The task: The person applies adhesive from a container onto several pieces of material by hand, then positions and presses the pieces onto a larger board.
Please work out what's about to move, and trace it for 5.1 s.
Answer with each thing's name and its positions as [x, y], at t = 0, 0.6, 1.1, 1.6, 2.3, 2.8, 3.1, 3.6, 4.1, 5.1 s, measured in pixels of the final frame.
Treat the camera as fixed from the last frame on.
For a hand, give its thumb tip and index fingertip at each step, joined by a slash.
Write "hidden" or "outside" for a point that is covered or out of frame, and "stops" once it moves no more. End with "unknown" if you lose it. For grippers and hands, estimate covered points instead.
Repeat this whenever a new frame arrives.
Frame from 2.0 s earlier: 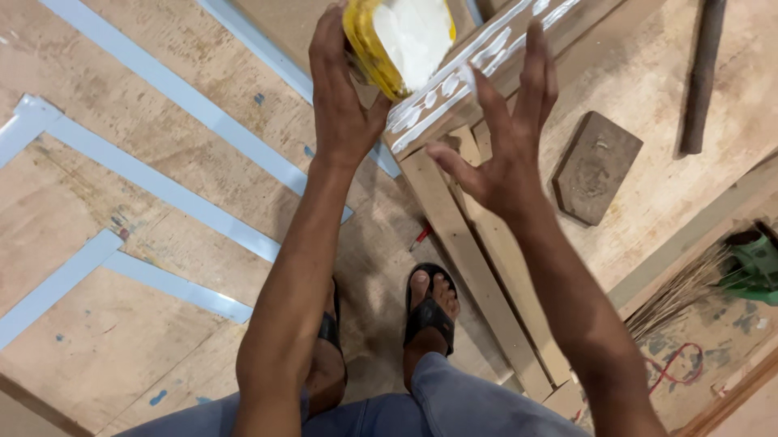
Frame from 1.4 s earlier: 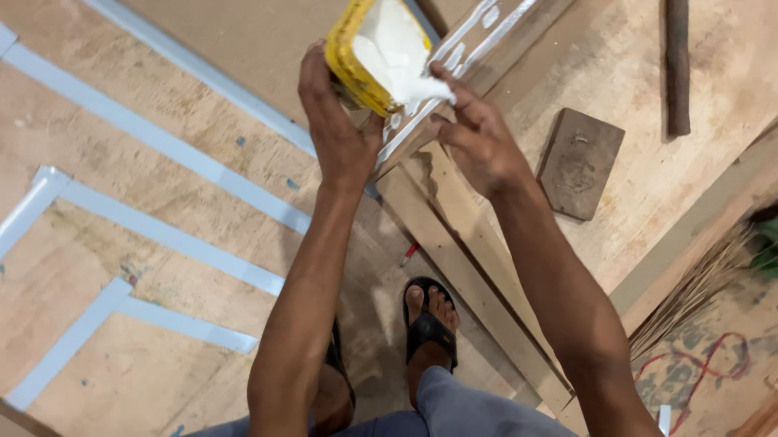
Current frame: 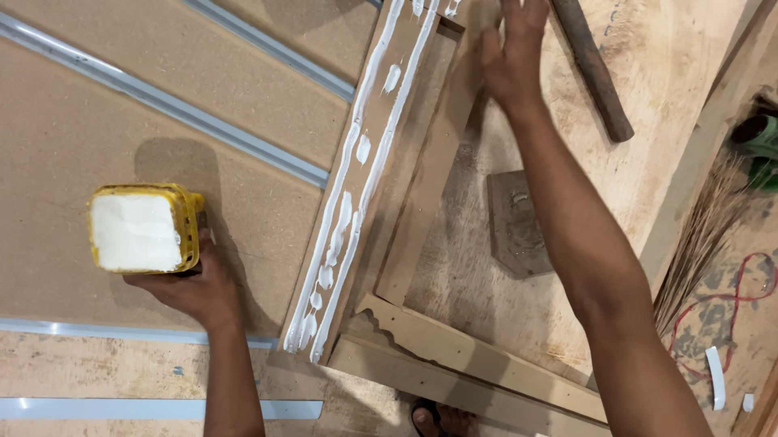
yellow tub of white adhesive: [145, 229] [144, 228] [146, 230] [142, 225] [285, 292] [299, 309] [272, 275] [266, 270] [261, 307] [313, 327]
left hand: [209, 237]/[128, 253] [208, 237]/[131, 254] [206, 235]/[132, 250] [206, 234]/[133, 244] [299, 302]/[212, 327] [332, 317]/[229, 354] [319, 296]/[228, 310] [315, 291]/[243, 288] [317, 322]/[234, 329] [346, 331]/[253, 356]
right hand: [488, 31]/outside [470, 76]/[487, 23] unknown

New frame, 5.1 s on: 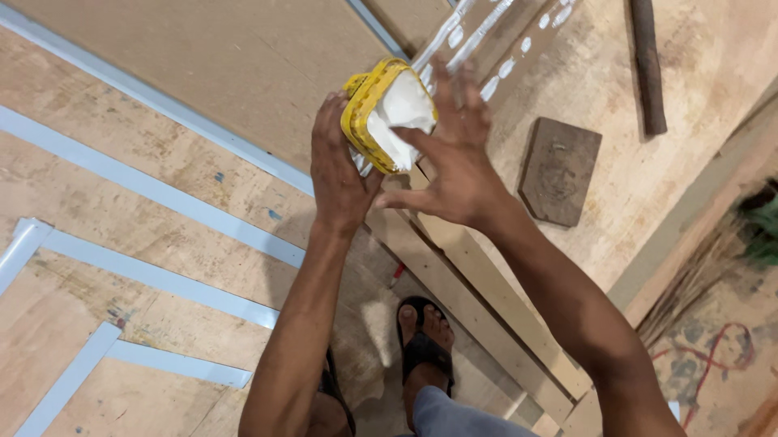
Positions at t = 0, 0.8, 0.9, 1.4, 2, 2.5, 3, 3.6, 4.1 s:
yellow tub of white adhesive: [389, 115] [363, 95] [367, 95] [365, 98] [373, 111] [381, 111] [343, 104] [351, 122] [364, 128]
left hand: [402, 150]/[344, 100] [390, 133]/[328, 98] [392, 132]/[331, 97] [389, 140]/[328, 102] [395, 154]/[321, 105] [399, 157]/[335, 109] [375, 146]/[299, 112] [378, 154]/[306, 124] [385, 162]/[311, 124]
right hand: [385, 200]/[398, 121] [544, 68]/[569, 26] [542, 63]/[564, 23] [479, 127]/[501, 91] [426, 194]/[447, 135] [403, 209]/[419, 125] [438, 188]/[449, 145] [416, 201]/[435, 160] [415, 215]/[429, 167]

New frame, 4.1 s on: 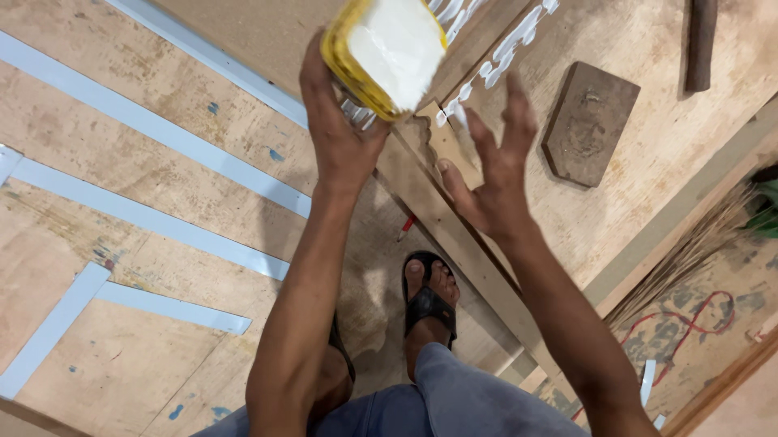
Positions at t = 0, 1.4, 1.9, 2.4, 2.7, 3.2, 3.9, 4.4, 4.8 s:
yellow tub of white adhesive: [385, 53] [379, 63] [377, 59] [381, 64] [430, 74] [400, 62] [378, 77] [369, 81] [438, 104]
left hand: [404, 99]/[324, 42] [403, 98]/[327, 50] [403, 95]/[328, 47] [408, 99]/[330, 46] [426, 114]/[387, 62] [417, 97]/[344, 45] [408, 109]/[331, 66] [399, 118]/[327, 76] [426, 139]/[397, 92]
right hand: [435, 162]/[457, 105] [456, 184]/[444, 147] [457, 129]/[480, 85] [448, 183]/[457, 138] [430, 199]/[444, 93] [470, 175]/[442, 141] [478, 199]/[467, 170] [500, 243]/[497, 213] [436, 222]/[453, 119]

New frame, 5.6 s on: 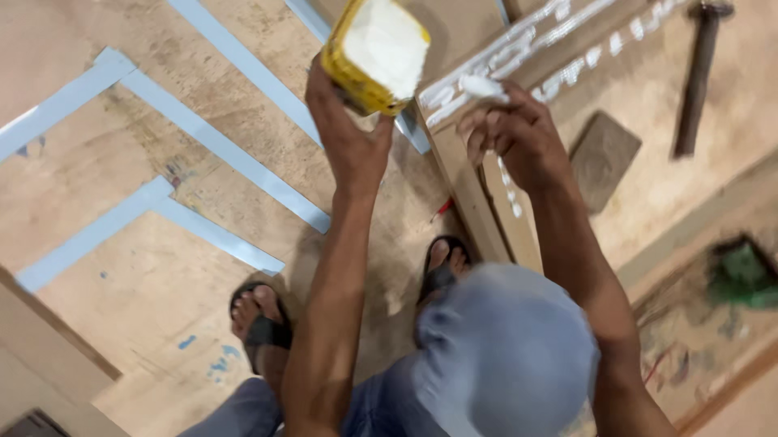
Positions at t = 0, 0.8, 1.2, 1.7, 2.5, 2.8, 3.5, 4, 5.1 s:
yellow tub of white adhesive: [376, 55] [377, 142] [382, 159] [408, 166] [493, 188] [481, 170] [402, 140] [412, 158] [472, 183]
left hand: [397, 102]/[328, 58] [401, 175]/[342, 155] [407, 189]/[351, 168] [429, 195]/[377, 168] [474, 209]/[472, 175] [475, 202]/[449, 160] [415, 178]/[368, 144] [426, 186]/[383, 157] [464, 210]/[444, 176]
right hand: [493, 127]/[476, 94] [453, 172]/[450, 146] [476, 224]/[473, 197] [491, 274]/[491, 251] [464, 273]/[499, 204] [488, 256]/[488, 207] [445, 179]/[455, 138] [471, 235]/[479, 199] [461, 262]/[487, 195]

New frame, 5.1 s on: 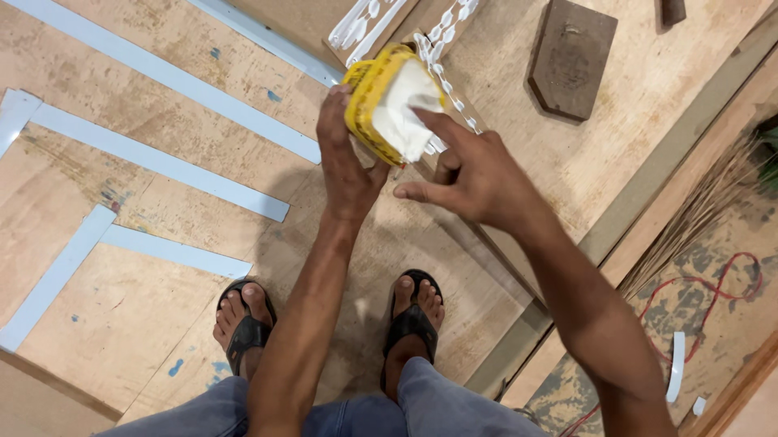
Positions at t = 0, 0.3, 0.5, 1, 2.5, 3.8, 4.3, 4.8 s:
yellow tub of white adhesive: [394, 104] [390, 101] [387, 90] [350, 98] [453, 135] [401, 123] [412, 123] [479, 160]
left hand: [404, 143]/[348, 101] [397, 139]/[344, 97] [399, 131]/[337, 90] [375, 136]/[311, 101] [436, 162]/[422, 120] [417, 165]/[368, 123] [426, 166]/[378, 125] [473, 199]/[449, 141]
right hand: [398, 196]/[413, 112] [403, 197]/[409, 115] [426, 173]/[421, 121] [461, 137]/[460, 108] [437, 229]/[452, 134] [530, 221]/[527, 193] [553, 258]/[549, 227] [570, 276]/[594, 237]

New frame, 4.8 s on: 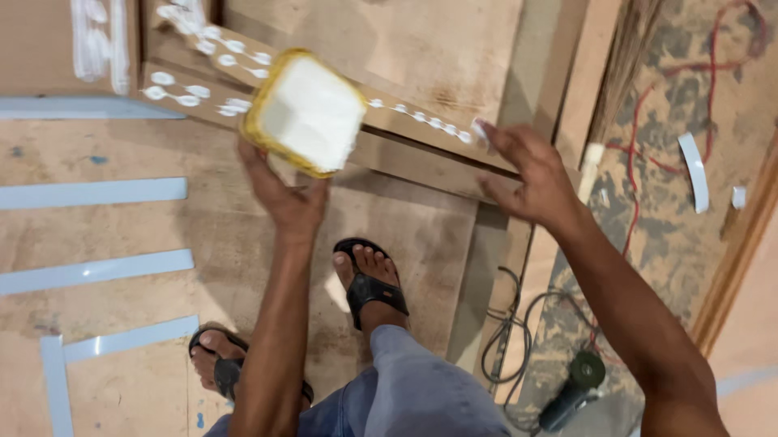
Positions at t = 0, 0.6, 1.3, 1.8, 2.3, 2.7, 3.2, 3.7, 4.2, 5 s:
yellow tub of white adhesive: [304, 113] [313, 108] outside [472, 31] [495, 16] [491, 17] [490, 20] [491, 22] [507, 47] [525, 31]
left hand: [335, 152]/[247, 118] [333, 146]/[253, 112] [362, 81]/outside [440, 82]/outside [470, 50]/outside [469, 51]/outside [473, 52]/outside [474, 53]/outside [477, 75]/outside [496, 84]/outside
right hand: [472, 177]/[472, 123] [360, 210]/[348, 125] [559, 203]/[561, 184] [620, 131]/[621, 117] [542, 210]/[572, 194] [538, 199]/[571, 180] [493, 178]/[532, 164] [465, 150]/[503, 148] [485, 128]/[538, 93] [458, 145]/[490, 111]

